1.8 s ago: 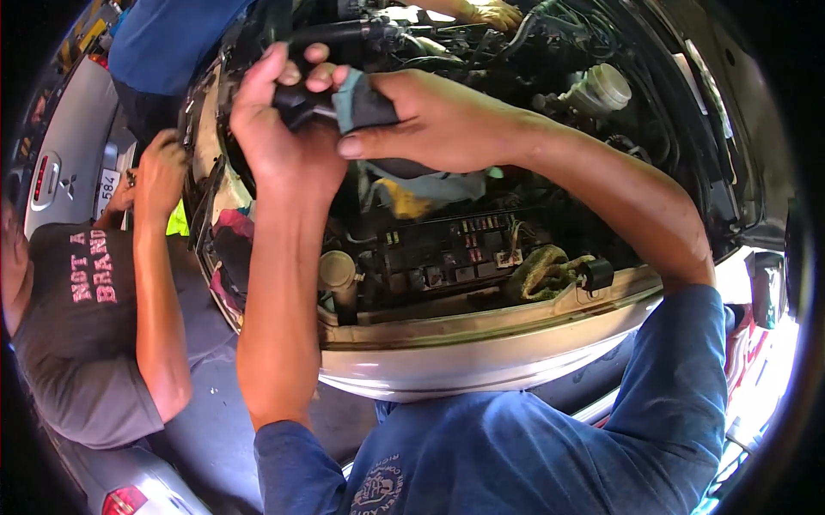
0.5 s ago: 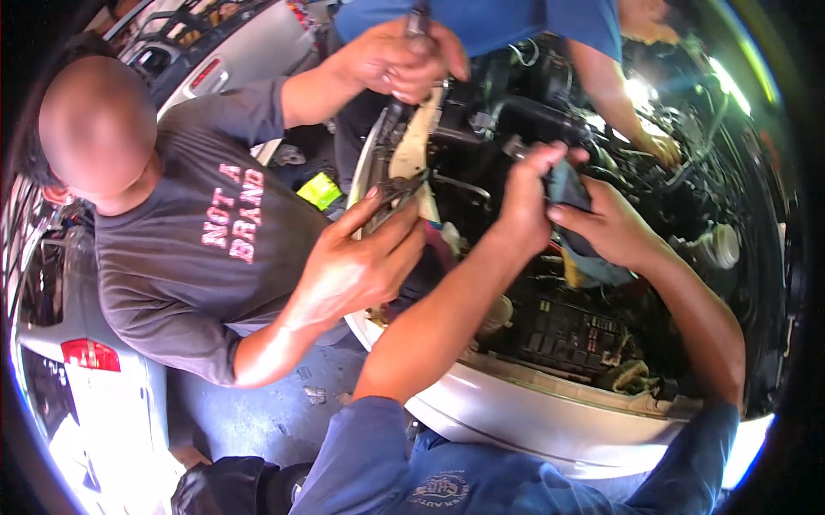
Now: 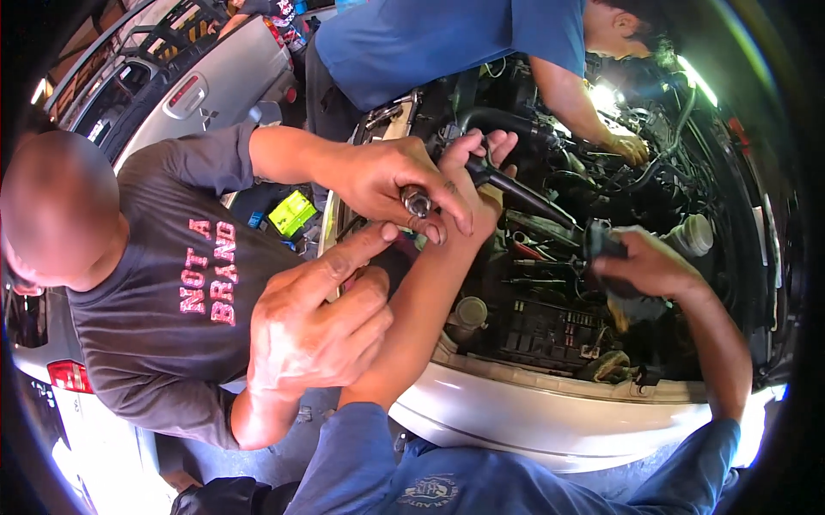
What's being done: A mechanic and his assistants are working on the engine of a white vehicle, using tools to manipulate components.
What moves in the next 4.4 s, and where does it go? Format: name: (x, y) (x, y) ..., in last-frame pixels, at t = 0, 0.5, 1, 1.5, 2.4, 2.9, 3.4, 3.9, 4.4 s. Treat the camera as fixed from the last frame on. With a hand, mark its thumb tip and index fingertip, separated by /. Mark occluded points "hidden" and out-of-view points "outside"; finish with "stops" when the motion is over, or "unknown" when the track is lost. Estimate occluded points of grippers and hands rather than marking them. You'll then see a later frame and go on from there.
dark metal fuel injector: (509, 187) (491, 161) (513, 194) (512, 188) (296, 126) (296, 126) hidden hidden hidden
dark metal fuel injector: (416, 202) (416, 202) (416, 202) (440, 312) (543, 304) (572, 208) (514, 194) (481, 189) (475, 153)
grey, blue and yellow rag: (616, 277) (532, 225) (625, 248) (538, 399) (623, 409) (673, 331) (656, 278) (576, 299) (628, 292)
left hand: (479, 138)/(480, 152) (567, 113)/(566, 133) (449, 181)/(514, 168) (476, 262)/(509, 238) (468, 126)/(488, 108) (623, 266)/(650, 218) (501, 152)/(505, 168) (502, 150)/(490, 178) (516, 123)/(518, 139)
right hand: (594, 255)/(600, 254) (517, 211)/(526, 204) (629, 243)/(616, 222) (491, 399)/(525, 338) (623, 429)/(619, 362) (667, 331)/(657, 290) (671, 237)/(653, 251) (571, 281)/(584, 270) (603, 292)/(623, 280)

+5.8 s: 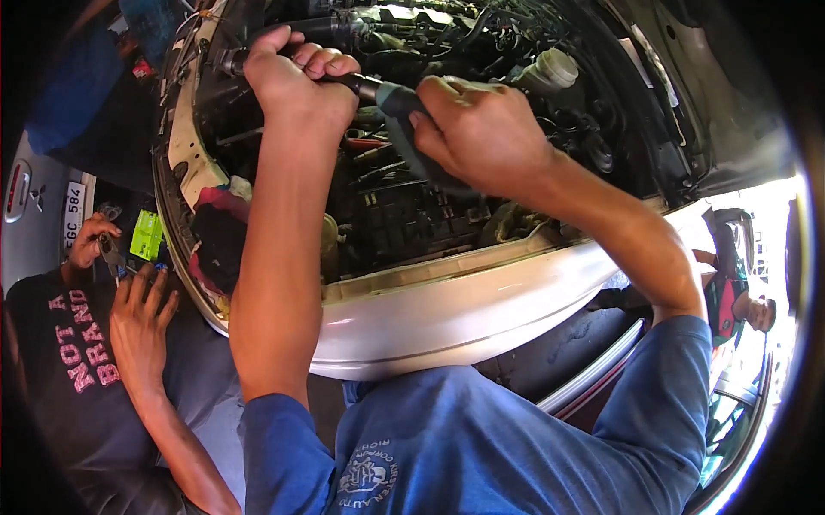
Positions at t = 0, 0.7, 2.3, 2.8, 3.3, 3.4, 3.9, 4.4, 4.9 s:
dark metal fuel injector: (329, 75) (303, 79) (296, 92) (303, 87) (311, 81) (314, 79) (316, 67) (325, 75) (357, 79)
grey, blue and yellow rag: (419, 135) (481, 129) (413, 117) (611, 285) (514, 229) (543, 238) (559, 224) (545, 207) (466, 172)
left hand: (281, 25)/(291, 38) (220, 54)/(230, 64) (280, 59)/(266, 85) (214, 36)/(228, 26) (272, 29)/(263, 43) (263, 36)/(257, 62) (272, 44)/(274, 58) (283, 45)/(288, 47) (339, 42)/(320, 41)
right hand: (414, 121)/(435, 110) (484, 74)/(460, 89) (389, 136)/(406, 125) (655, 230)/(646, 194) (501, 142)/(492, 95) (482, 116)/(473, 78) (464, 94)/(443, 45) (596, 142)/(557, 122) (461, 128)/(478, 115)

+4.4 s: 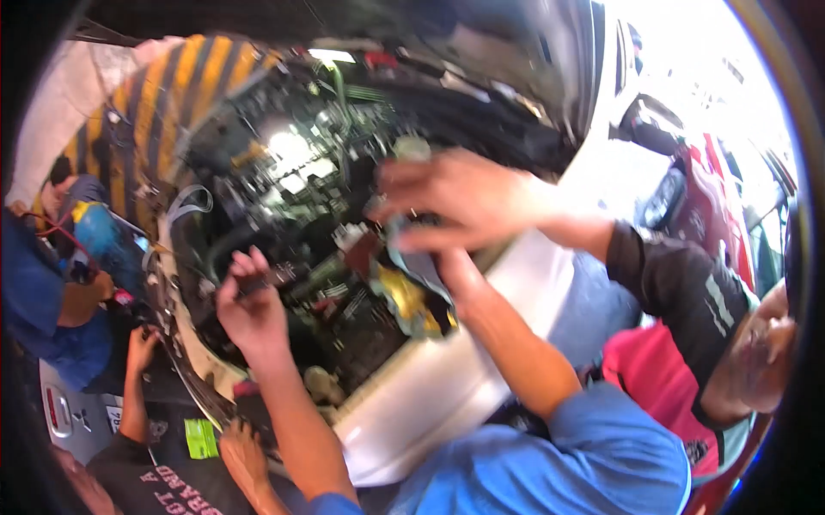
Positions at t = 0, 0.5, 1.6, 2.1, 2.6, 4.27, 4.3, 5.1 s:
dark metal fuel injector: (264, 279) (284, 271) (266, 283) (281, 289) (258, 305) (326, 219) (328, 226) (341, 302)
grey, blue and yellow rag: (412, 286) (369, 293) (386, 333) (392, 307) (369, 369) (374, 204) (380, 205) (311, 225)
left hand: (231, 273)/(234, 273) (259, 256)/(249, 258) (242, 263)/(237, 255) (233, 265)/(234, 261) (213, 279)/(216, 269) (333, 280)/(325, 261) (337, 282)/(310, 256) (360, 286)/(361, 289)
right hand: (413, 224)/(387, 231) (347, 272)/(356, 254) (342, 290)/(339, 309) (389, 255)/(377, 266) (331, 316)/(321, 333) (331, 182)/(337, 190) (341, 182)/(346, 189) (302, 189)/(304, 193)

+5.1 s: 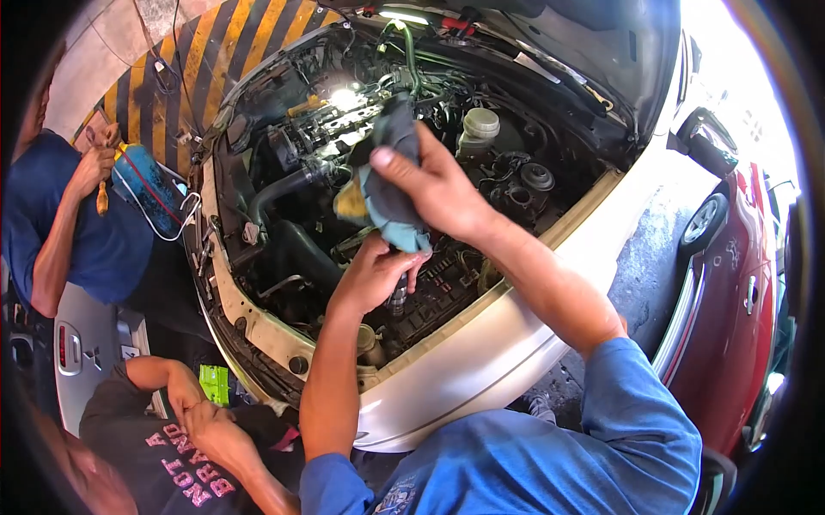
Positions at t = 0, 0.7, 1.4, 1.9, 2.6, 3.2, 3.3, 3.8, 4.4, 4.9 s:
dark metal fuel injector: (402, 264) (374, 230) (382, 241) (395, 291) (312, 256) (349, 259) (348, 260) (368, 263) (255, 317) (234, 335)
grey, blue and yellow rag: (387, 178) (385, 180) (430, 152) (433, 218) (402, 219) (397, 226) (397, 228) (403, 222) (422, 179) (410, 216)
left hand: (425, 250)/(425, 254) (397, 246)/(392, 251) (387, 289)/(385, 277) (406, 332)/(394, 319) (329, 278)/(326, 271) (350, 277)/(342, 268) (350, 272)/(342, 260) (386, 295)/(383, 291) (267, 328)/(263, 332) (248, 340)/(250, 348)
right hand: (386, 137)/(380, 144) (363, 155)/(359, 167) (422, 130)/(417, 114) (396, 197)/(377, 187) (471, 183)/(433, 129) (367, 215)/(368, 213) (366, 212)/(364, 211) (377, 208)/(373, 210) (399, 149)/(393, 151) (382, 201)/(377, 195)

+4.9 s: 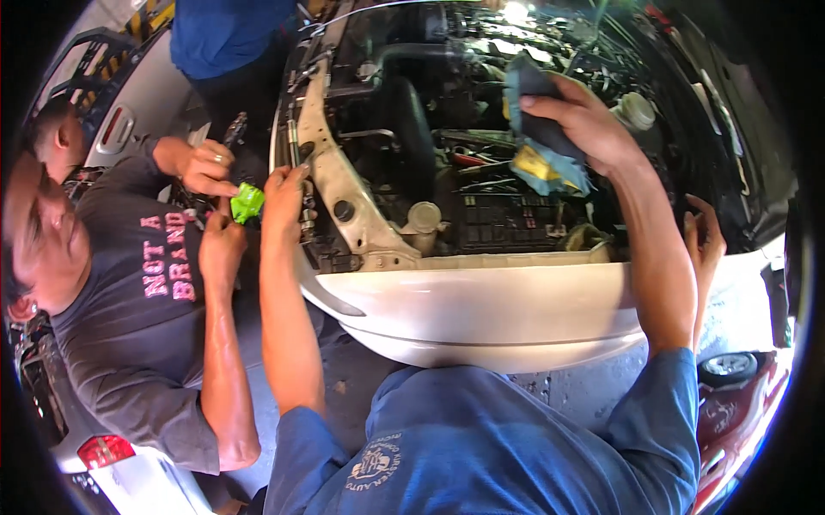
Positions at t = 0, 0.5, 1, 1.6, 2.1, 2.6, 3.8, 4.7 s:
dark metal fuel injector: (294, 154) (365, 150) (486, 157) (503, 174) hidden hidden hidden hidden
grey, blue and yellow rag: (541, 131) (517, 112) (579, 95) (596, 120) (588, 120) (433, 151) (397, 403) (257, 200)
left hand: (306, 165)/(303, 174) (372, 163)/(365, 155) (482, 168)/(476, 153) (493, 179)/(495, 172) (484, 137)/(475, 116) (306, 386)/(310, 383) (273, 439)/(275, 441) (179, 199)/(182, 195)
right hand: (525, 100)/(519, 95) (493, 98)/(495, 81) (556, 51)/(553, 35) (583, 104)/(588, 91) (565, 98)/(570, 70) (413, 116)/(427, 82) (376, 394)/(387, 391) (258, 188)/(267, 185)

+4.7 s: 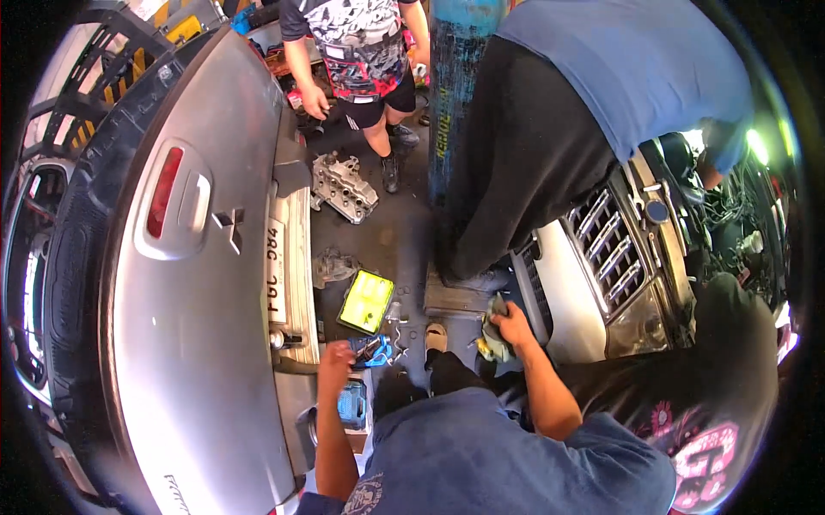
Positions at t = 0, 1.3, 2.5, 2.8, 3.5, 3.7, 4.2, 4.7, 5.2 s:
grey, blue and yellow rag: (494, 332) (349, 131) (291, 77) (272, 95) (243, 132) (253, 97) (317, 36) (379, 12) (430, 10)
metal hand tool with dark grip: hidden hidden hidden hidden hidden (229, 1) (320, 28) (333, 31) (391, 26)
left hand: (347, 354)/(347, 345) (311, 121)/(313, 118) (279, 78)/(281, 76) (255, 92)/(257, 99) (239, 126)/(243, 129) (248, 92)/(253, 94) (323, 24)/(325, 28) (385, 4)/(387, 4) (437, 6)/(439, 7)
right hand: (493, 318)/(497, 310) (357, 114)/(340, 125) (299, 46)/(299, 51) (259, 13)/(258, 12) (228, 28)/(230, 27) (229, 6)/(233, 6) (331, 19)/(333, 21) (329, 31)/(332, 33) (389, 23)/(390, 28)

